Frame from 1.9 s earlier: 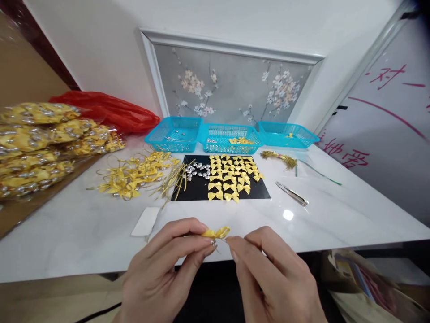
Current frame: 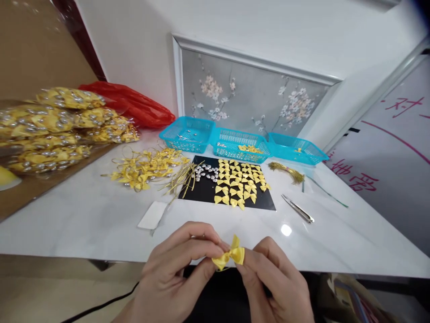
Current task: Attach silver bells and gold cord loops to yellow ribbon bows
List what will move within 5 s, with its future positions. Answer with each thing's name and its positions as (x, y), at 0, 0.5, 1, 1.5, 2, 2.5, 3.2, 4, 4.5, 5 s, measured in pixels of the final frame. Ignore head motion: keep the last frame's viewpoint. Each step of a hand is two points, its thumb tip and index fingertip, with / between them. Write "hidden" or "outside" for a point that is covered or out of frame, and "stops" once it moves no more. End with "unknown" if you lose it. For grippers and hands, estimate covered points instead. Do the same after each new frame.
yellow ribbon bow: (229, 256) (230, 254) (229, 261) (229, 250) (233, 247) (230, 252) (230, 251) (231, 252) (228, 238) (224, 238)
silver bell: hidden (230, 262) (219, 277) (207, 288) (209, 315) (214, 315) (222, 287) (232, 265) (230, 250) (226, 250)
sewing needle with yellow thread: hidden hidden hidden (232, 240) (242, 219) (271, 207) (314, 182) (323, 185) (293, 203) (253, 228)
left hand: (210, 250)/(227, 260) (217, 253)/(234, 262) (228, 254)/(228, 263) (230, 245)/(225, 255) (237, 248)/(223, 258) (233, 248)/(223, 262) (230, 247)/(222, 260) (236, 248)/(225, 261) (230, 237)/(222, 250) (226, 239)/(217, 252)
right hand: (243, 258)/(230, 265) (239, 256)/(237, 249) (227, 249)/(227, 255) (235, 229)/(239, 238) (245, 212)/(249, 212) (290, 189)/(296, 195) (335, 177)/(338, 190) (353, 182)/(362, 190) (232, 257)/(230, 248) (259, 246)/(252, 230)

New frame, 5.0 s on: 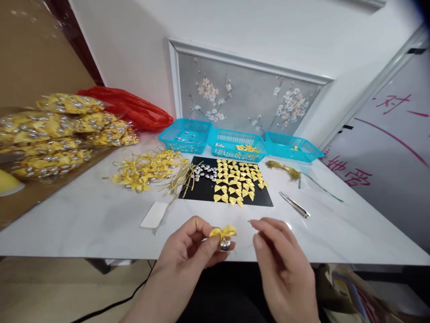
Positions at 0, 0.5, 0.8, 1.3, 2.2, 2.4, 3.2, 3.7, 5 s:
yellow ribbon bow: (223, 232) (231, 248) (233, 250) (227, 244) (230, 243) (232, 245) (222, 254) (215, 243) (221, 224)
silver bell: (225, 243) (231, 262) (233, 259) (228, 253) (232, 253) (235, 252) (214, 254) hidden (218, 229)
sewing needle with yellow thread: (249, 222) (242, 225) (238, 226) hidden hidden hidden hidden hidden hidden
left hand: (225, 233)/(216, 246) (236, 245)/(225, 259) (235, 249)/(226, 262) (232, 249)/(224, 227) (228, 239)/(228, 250) (229, 244)/(230, 243) (224, 236)/(225, 236) (215, 241)/(217, 234) (218, 223)/(222, 229)
right hand: (256, 238)/(249, 224) (238, 242)/(240, 249) (243, 222)/(240, 232) (234, 239)/(238, 262) (238, 238)/(237, 264) (240, 236)/(236, 262) (232, 237)/(211, 242) (230, 242)/(215, 246) unknown

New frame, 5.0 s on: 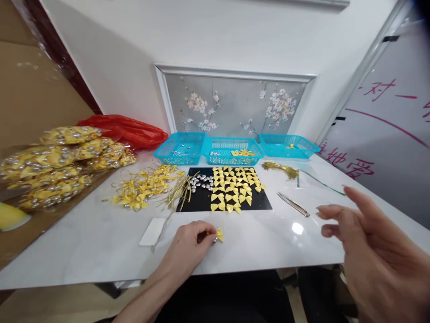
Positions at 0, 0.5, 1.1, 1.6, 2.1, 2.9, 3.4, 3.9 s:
sewing needle with yellow thread: hidden (247, 274) (249, 271) (248, 275) (243, 277) (239, 279) (239, 281) (230, 261)
gold cord loop: hidden hidden (186, 179) (200, 204) (230, 259) (226, 254) (227, 259) (228, 262)
left hand: (215, 234)/(220, 240) (194, 209)/(200, 208) (193, 190)/(190, 183) (209, 235)/(217, 236) (201, 257)/(213, 262) (198, 279)/(222, 284) (226, 272)/(225, 261) (227, 260)/(225, 291)

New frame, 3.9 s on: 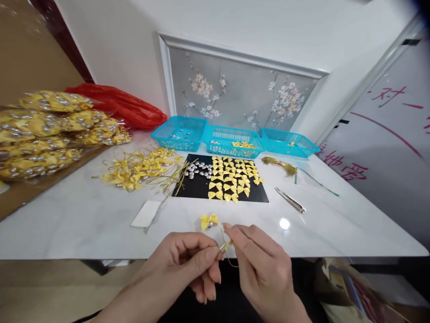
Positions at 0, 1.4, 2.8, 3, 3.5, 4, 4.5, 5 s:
yellow ribbon bow: (209, 221) (209, 221) (209, 221) (209, 221) (209, 221) (211, 219) (217, 225) (220, 232)
silver bell: (210, 225) (210, 225) (210, 225) (210, 225) (210, 225) (212, 225) (220, 231) (222, 237)
sewing needle with yellow thread: (226, 247) (222, 239) (222, 239) (222, 238) (230, 256) (229, 254) (228, 256) hidden
gold cord loop: (225, 248) (222, 268) (221, 261) (220, 260) (230, 248) (227, 246) (220, 242) (222, 256)
left hand: (224, 246)/(219, 276) (221, 258)/(216, 266) (221, 243)/(216, 263) (221, 244)/(215, 266) (203, 214)/(207, 214) (204, 220)/(209, 225) (217, 226)/(222, 228) (217, 232)/(226, 232)
right hand: (239, 241)/(221, 227) (232, 248)/(218, 254) (233, 250)/(223, 254) (230, 245)/(221, 256) (239, 233)/(236, 247) (237, 231)/(232, 243) (231, 226)/(220, 234) (237, 238)/(221, 239)

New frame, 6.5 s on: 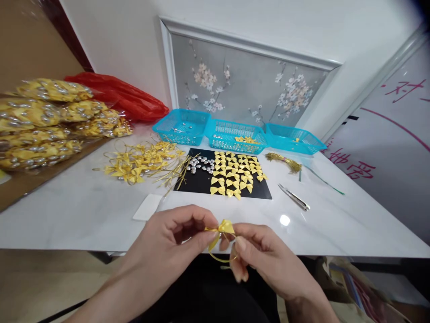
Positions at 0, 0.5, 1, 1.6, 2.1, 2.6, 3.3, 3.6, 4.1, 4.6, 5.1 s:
yellow ribbon bow: (222, 230) (219, 230) (216, 224) (221, 228) (214, 238) (213, 238) (218, 235) (218, 234) (218, 231) (218, 226) (217, 225)
silver bell: (222, 237) (219, 234) (216, 230) (219, 234) hidden hidden hidden hidden hidden (218, 236) (218, 233)
sewing needle with yellow thread: (232, 236) (225, 240) (218, 246) (234, 230) hidden hidden hidden (226, 217) (225, 230) (222, 246) (226, 235)
gold cord loop: (219, 255) (211, 246) (222, 255) (223, 252) (217, 255) (219, 258) (216, 255) (217, 253) (217, 251) (212, 256) (209, 247)
left hand: (219, 232)/(220, 235) (219, 231)/(218, 233) (215, 222)/(209, 218) (220, 228)/(216, 227) (217, 236)/(217, 238) (216, 244)/(221, 238) (202, 233)/(216, 235) (203, 230)/(218, 235) (214, 230)/(223, 238) (216, 227)/(219, 233) (217, 225)/(214, 227)
right hand: (233, 237)/(219, 249) (222, 255)/(207, 264) (245, 245)/(224, 230) (247, 236)/(234, 233) (231, 232)/(222, 237) (231, 230)/(222, 240) (234, 233)/(225, 246) (232, 232)/(222, 242) (233, 230)/(220, 242) (244, 249)/(228, 237) (243, 239)/(226, 233)

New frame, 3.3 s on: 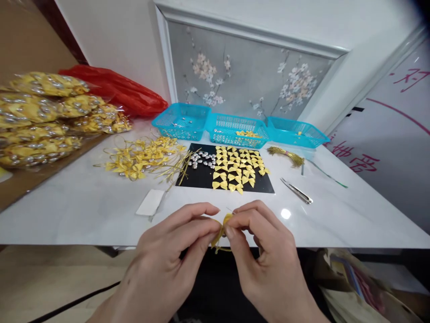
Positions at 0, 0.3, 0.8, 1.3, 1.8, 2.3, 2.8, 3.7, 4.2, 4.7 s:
yellow ribbon bow: (222, 228) (222, 228) (223, 224) (223, 219) (219, 219) (220, 220) (218, 225) (216, 232) stops
silver bell: hidden hidden hidden (223, 229) (221, 227) (222, 228) (222, 234) (219, 243) stops
sewing needle with yellow thread: hidden (230, 211) (229, 223) (227, 239) (230, 228) (230, 228) (229, 232) (229, 226) (229, 223) (229, 222)
gold cord loop: (220, 248) (221, 246) (221, 244) (216, 249) (213, 241) (215, 241) (215, 246) (211, 253) stops
left hand: (206, 227)/(220, 229) (207, 223)/(222, 228) (218, 223)/(227, 231) (219, 221)/(222, 226) (220, 219)/(217, 220) (219, 222)/(216, 224) (219, 228)/(215, 227) (221, 233)/(214, 241) stops
right hand: (238, 226)/(229, 239) (235, 225)/(226, 235) (237, 223)/(224, 235) (248, 241)/(233, 230) (247, 232)/(230, 226) (250, 233)/(230, 230) (241, 227)/(224, 232) (237, 232)/(220, 240) (238, 238)/(217, 235) (239, 238)/(216, 232)

